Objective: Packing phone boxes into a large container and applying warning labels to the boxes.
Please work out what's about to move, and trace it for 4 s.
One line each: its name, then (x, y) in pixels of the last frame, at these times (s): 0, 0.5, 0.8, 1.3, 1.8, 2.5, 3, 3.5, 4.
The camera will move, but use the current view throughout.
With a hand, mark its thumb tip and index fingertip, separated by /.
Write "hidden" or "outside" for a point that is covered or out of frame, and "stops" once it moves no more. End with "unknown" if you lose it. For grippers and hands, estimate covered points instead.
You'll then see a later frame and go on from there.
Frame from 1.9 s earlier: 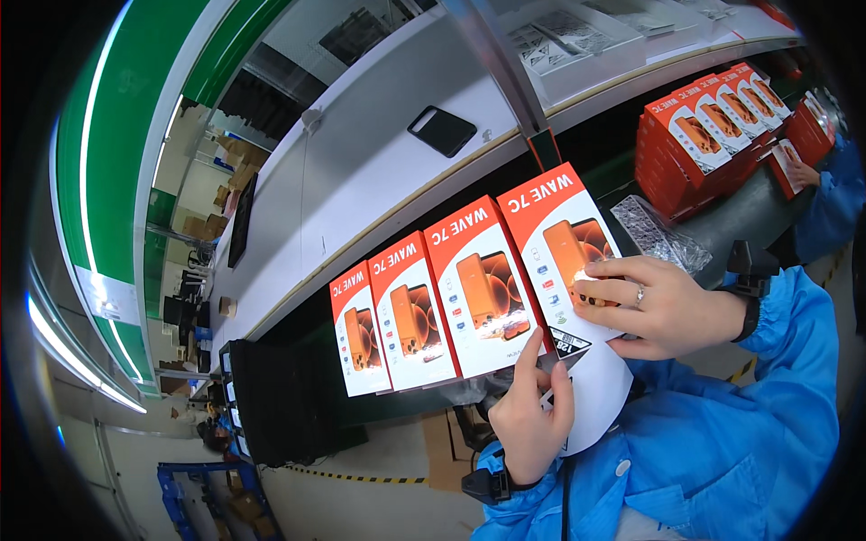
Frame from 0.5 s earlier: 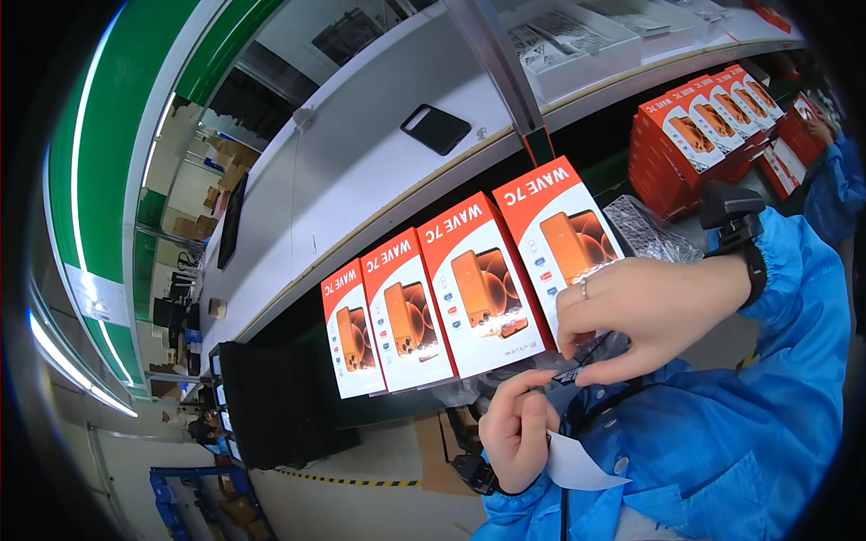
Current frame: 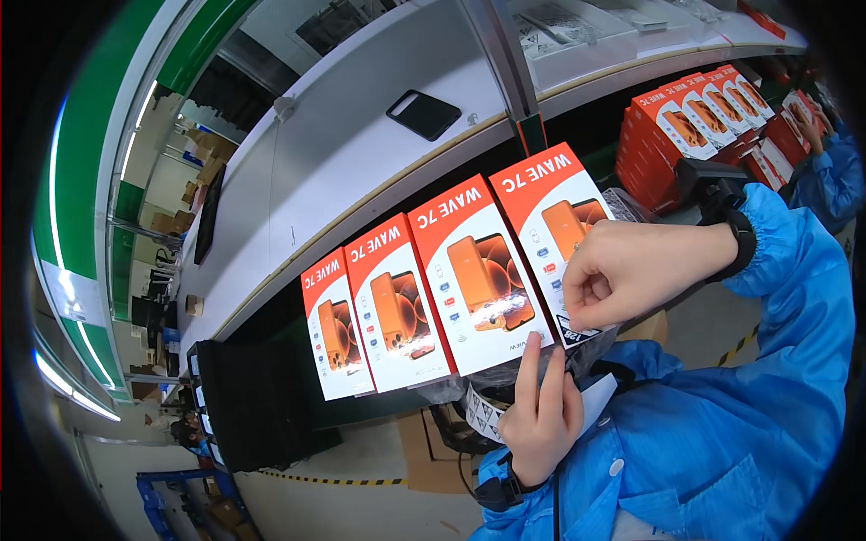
white label backing sheet: (590, 399) (593, 398) (586, 392) (521, 435) (501, 395) (458, 429) (423, 425) (430, 422) (407, 428)
black triangular sticker: (575, 331) (577, 331) (568, 335) (554, 335) stops
black triangular sticker: hidden hidden hidden hidden (484, 431) (483, 444) (470, 361) (472, 360) (463, 359)
left hand: (559, 377)/(554, 351) (560, 377)/(556, 358) (547, 388)/(563, 350) (471, 500)/(494, 467) (481, 443)/(484, 422) (493, 440)/(475, 433) (446, 440)/(416, 431) (455, 438)/(430, 426) (442, 457)/(398, 435)
right hand: (584, 324)/(595, 317) (583, 321)/(591, 314) (574, 329)/(597, 311) (578, 420)/(606, 376) (544, 381)/(566, 365) (504, 454)/(499, 434) (484, 349)/(498, 348) (486, 351)/(503, 352) (482, 449)/(500, 415)

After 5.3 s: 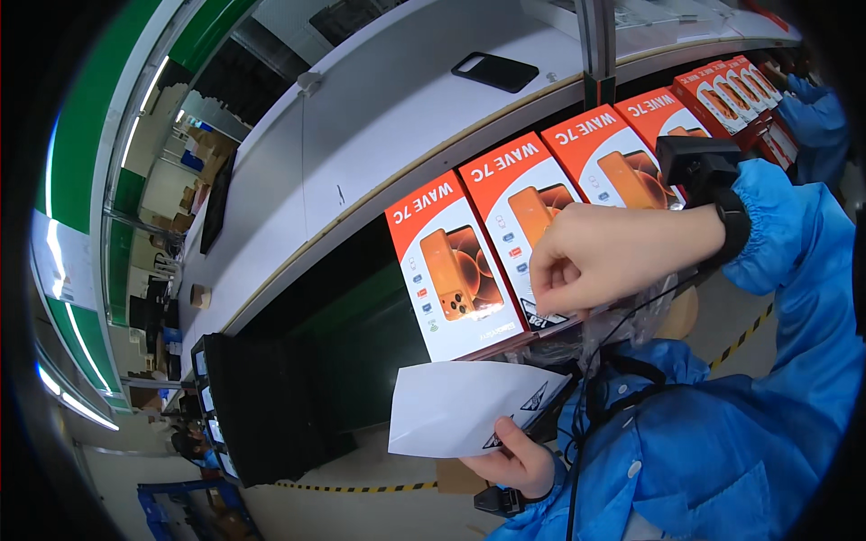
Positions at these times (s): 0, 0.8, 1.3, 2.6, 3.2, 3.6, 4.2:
white label backing sheet: (471, 408) (457, 418) (472, 410) (413, 434) (413, 435) (412, 452) (473, 340)
red and white phone box: (530, 223) (530, 223) (530, 223) (530, 223) (530, 223) (530, 223) (559, 174)
red and white phone box: (452, 268) (452, 268) (452, 268) (452, 268) (452, 268) (452, 268) (429, 216)
left hand: (498, 424)/(444, 421) (492, 431)/(437, 428) (527, 468)/(505, 451) (439, 442)/(413, 438) (437, 441)/(410, 438) (385, 475)/(376, 418) (370, 371)/(395, 298)
right hand: (549, 308)/(556, 305) (549, 320)/(560, 288) (564, 433)/(555, 406) (460, 345)/(476, 341) (468, 349)/(481, 333) (553, 270)/(542, 220) (658, 271)/(606, 142)

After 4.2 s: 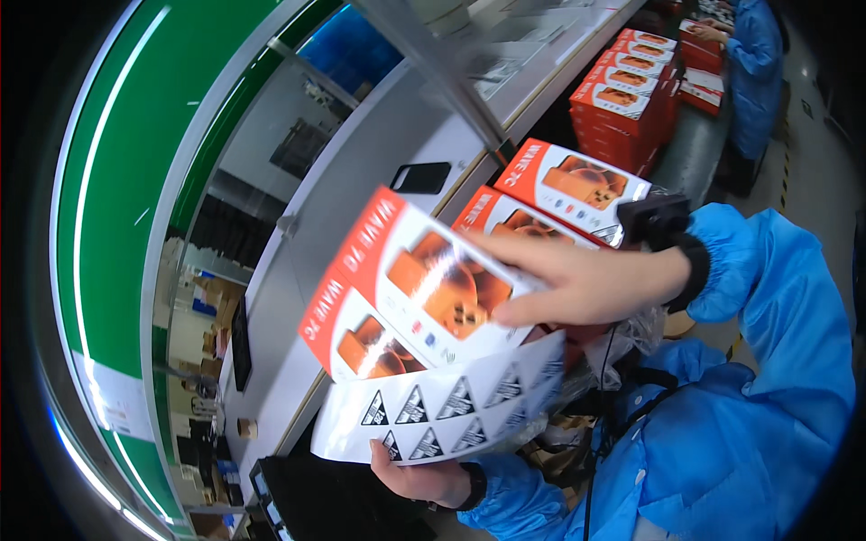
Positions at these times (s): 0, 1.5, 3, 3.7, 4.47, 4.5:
white label backing sheet: (440, 406) (679, 200) (598, 323) (565, 373) (583, 329) (581, 333)
red and white phone box: (440, 277) (683, 163) (684, 147) stops
red and white phone box: (363, 338) (662, 172) (673, 166) stops
black triangular sticker: hidden hidden (650, 328) (603, 264) (594, 262) (594, 262)
left hand: (370, 442)/(378, 392) (683, 207)/(674, 206) (638, 348)/(625, 351) (608, 378)/(583, 379) (620, 378)/(590, 376) (620, 382)/(594, 377)
right hand: (498, 323)/(453, 244) (704, 164)/(689, 161) (663, 318)/(658, 305) (603, 259)/(606, 259) (627, 311)/(630, 288) (622, 309)/(626, 285)

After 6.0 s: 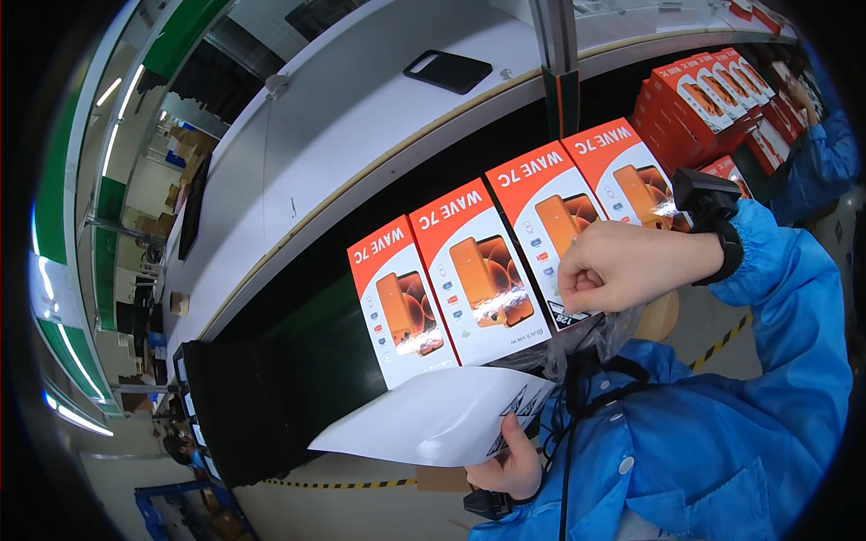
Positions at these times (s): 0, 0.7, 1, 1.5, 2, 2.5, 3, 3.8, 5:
white label backing sheet: (447, 415) (447, 419) (459, 414) (410, 421) (413, 430) (407, 428) (408, 443) (519, 505) (371, 435)
black triangular sticker: hidden hidden hidden (491, 434) (462, 364) (468, 362) (468, 360) (482, 375) hidden
black triangular sticker: hidden hidden hidden hidden hidden hidden hidden (555, 430) (500, 341)
left hand: (503, 416)/(474, 412) (506, 417)/(461, 420) (523, 417)/(465, 410) (497, 427)/(460, 427) (433, 445)/(403, 441) (431, 443)/(401, 437) (431, 458)/(398, 455) (574, 488)/(556, 477) (393, 440)/(370, 435)
right hand: (576, 308)/(583, 305) (576, 320)/(580, 298) (562, 406)/(554, 387) (526, 426)/(524, 411) (485, 353)/(497, 345) (490, 348)/(503, 347) (484, 347)/(499, 321) (600, 487)/(589, 479) (409, 369)/(424, 368)

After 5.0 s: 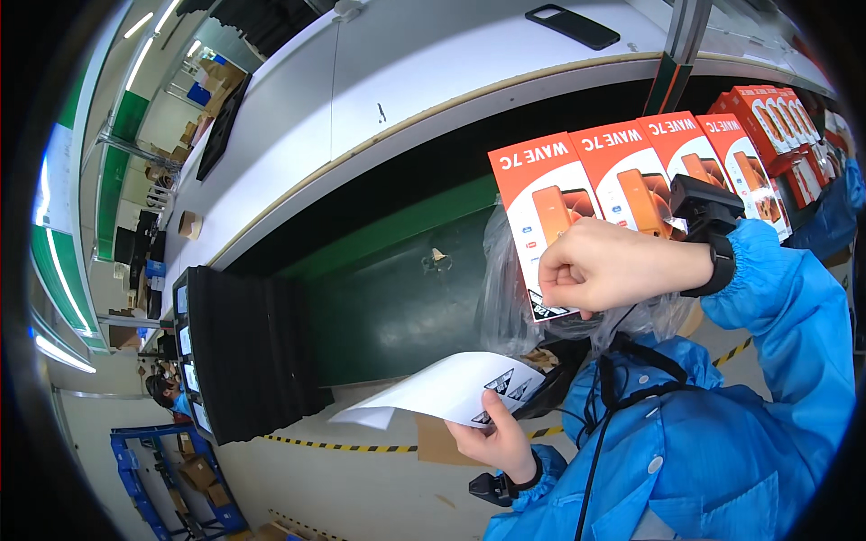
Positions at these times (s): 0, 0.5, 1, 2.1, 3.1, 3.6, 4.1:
white label backing sheet: (453, 388) (474, 406) (514, 281) (774, 274) (807, 220) (779, 255) (680, 250)
red and white phone box: (628, 185) (628, 185) (617, 192) (828, 224) (798, 193) stops
red and white phone box: (551, 216) (551, 216) (534, 196) (810, 212) (787, 200) stops
black triangular sticker: hidden hidden hidden (834, 278) (809, 219) (809, 219) hidden
black triangular sticker: (545, 308) (796, 229) (796, 229) (796, 229) (796, 229) (796, 229) hidden
black triangular sticker: hidden hidden hidden hidden hidden (805, 267) (749, 265)
left hand: (484, 394)/(451, 387) (452, 426)/(437, 384) (464, 289)/(481, 257) (776, 296)/(774, 273) (815, 246)/(808, 234) (793, 279)/(784, 268) (739, 283)/(727, 276)
right hand: (553, 298)/(563, 300) (604, 299)/(600, 265) (643, 259)/(646, 184) (850, 281)/(832, 237) (821, 246)/(816, 249) (805, 271)/(810, 255) (749, 276)/(752, 263)

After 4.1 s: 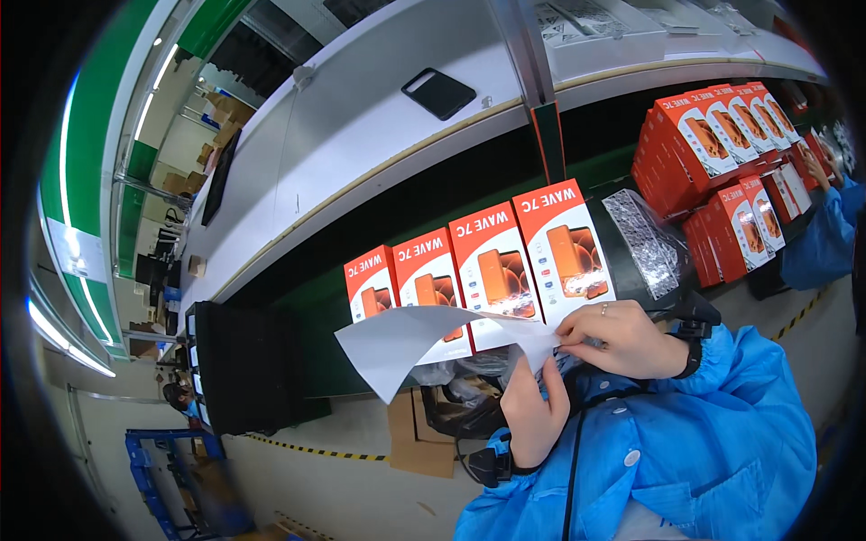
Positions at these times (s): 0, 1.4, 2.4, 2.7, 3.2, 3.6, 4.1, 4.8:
white label backing sheet: (453, 331) (494, 364) (415, 388) (415, 394) (408, 391) (409, 388) (375, 406) (383, 394)
black triangular sticker: (559, 346) hidden (552, 317) (552, 317) (552, 317) (552, 317) (552, 317) hidden
black triangular sticker: hidden (505, 401) (471, 399) (481, 340) (481, 341) (472, 338) (472, 338) hidden
black triangular sticker: hidden hidden hidden hidden hidden (462, 398) (444, 408) (428, 355)
left hand: (553, 362)/(536, 353) (514, 392)/(487, 381) (485, 401)/(465, 395) (441, 405)/(416, 393) (441, 405)/(412, 393) (443, 408)/(412, 391) (441, 416)/(415, 404) (417, 405)/(402, 399)
right hand: (571, 355)/(575, 341) (550, 357)/(565, 333) (487, 406)/(486, 392) (497, 339)/(506, 333) (497, 340)/(510, 335) (481, 393)/(487, 375) (452, 414)/(452, 400) (435, 352)/(446, 348)

